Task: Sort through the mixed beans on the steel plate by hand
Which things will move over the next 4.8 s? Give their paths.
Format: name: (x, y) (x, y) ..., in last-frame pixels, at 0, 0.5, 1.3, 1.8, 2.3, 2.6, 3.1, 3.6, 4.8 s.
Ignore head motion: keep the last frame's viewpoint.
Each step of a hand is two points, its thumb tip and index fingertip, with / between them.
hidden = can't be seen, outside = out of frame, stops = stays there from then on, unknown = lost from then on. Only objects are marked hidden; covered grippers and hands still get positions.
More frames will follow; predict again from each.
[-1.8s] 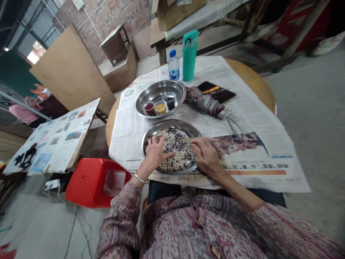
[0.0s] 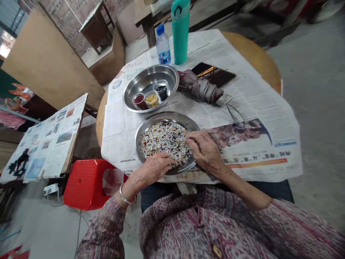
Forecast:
left hand: (172, 166)/(176, 167) (172, 147)/(177, 138) (156, 158)/(156, 153) (168, 141)/(176, 137) (172, 153)/(178, 155) (179, 160)/(186, 162) (155, 138)/(159, 136) (166, 141)/(174, 139) (174, 141)/(180, 138)

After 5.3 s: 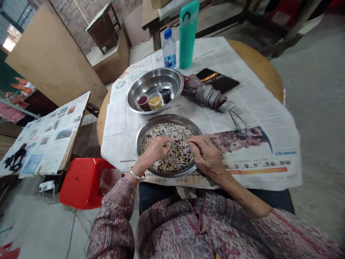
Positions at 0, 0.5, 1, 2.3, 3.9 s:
left hand: (168, 145)/(174, 146) (168, 151)/(176, 151) (150, 140)/(151, 143) (143, 141)/(145, 135) (143, 141)/(144, 135)
right hand: (190, 144)/(187, 145) (191, 144)/(187, 145) (186, 147)/(184, 146) (165, 153)/(159, 154) (178, 149)/(174, 153)

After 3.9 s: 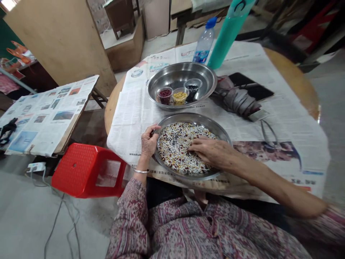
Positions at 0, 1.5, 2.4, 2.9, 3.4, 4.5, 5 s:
right hand: (197, 150)/(190, 154) (176, 131)/(175, 131) (186, 130)/(185, 128) (179, 147)/(175, 148) unknown

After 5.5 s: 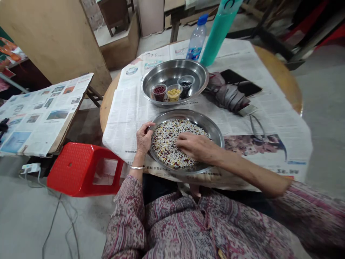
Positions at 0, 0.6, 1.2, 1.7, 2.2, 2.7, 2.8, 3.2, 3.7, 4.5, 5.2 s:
right hand: (180, 146)/(177, 150) (166, 156)/(165, 156) (157, 135)/(157, 129) (189, 144)/(186, 146) (179, 138)/(171, 139) (166, 155)/(163, 156) (166, 158)/(163, 160) (179, 126)/(177, 124) (184, 156)/(181, 157) (183, 164)/(186, 171) (182, 142)/(176, 137)

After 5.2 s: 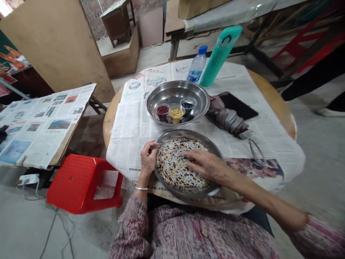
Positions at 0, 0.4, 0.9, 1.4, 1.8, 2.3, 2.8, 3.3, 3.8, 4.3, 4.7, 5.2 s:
right hand: (187, 162)/(180, 156) (189, 150)/(184, 149) (184, 170)/(177, 165) (178, 178)/(177, 183) (188, 149)/(183, 146) (189, 179)/(190, 185) (183, 154)/(183, 158) (175, 134)/(175, 137) (162, 110)/(162, 110) (161, 109)/(160, 110) (171, 145)/(168, 147) (177, 147)/(173, 145)

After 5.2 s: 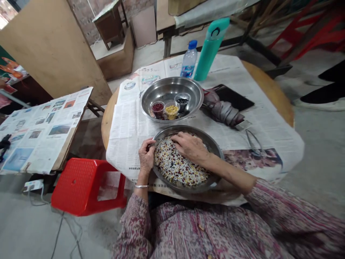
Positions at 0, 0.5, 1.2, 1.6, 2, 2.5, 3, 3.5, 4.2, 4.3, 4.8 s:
right hand: (175, 144)/(170, 142) (176, 159)/(174, 161) (180, 172)/(178, 176) (183, 144)/(178, 141) (171, 161)/(168, 160) (177, 173)/(172, 177) (166, 161)/(162, 162) (196, 174)/(200, 180) (168, 160)/(164, 155) (172, 161)/(168, 162) (200, 155)/(193, 157)

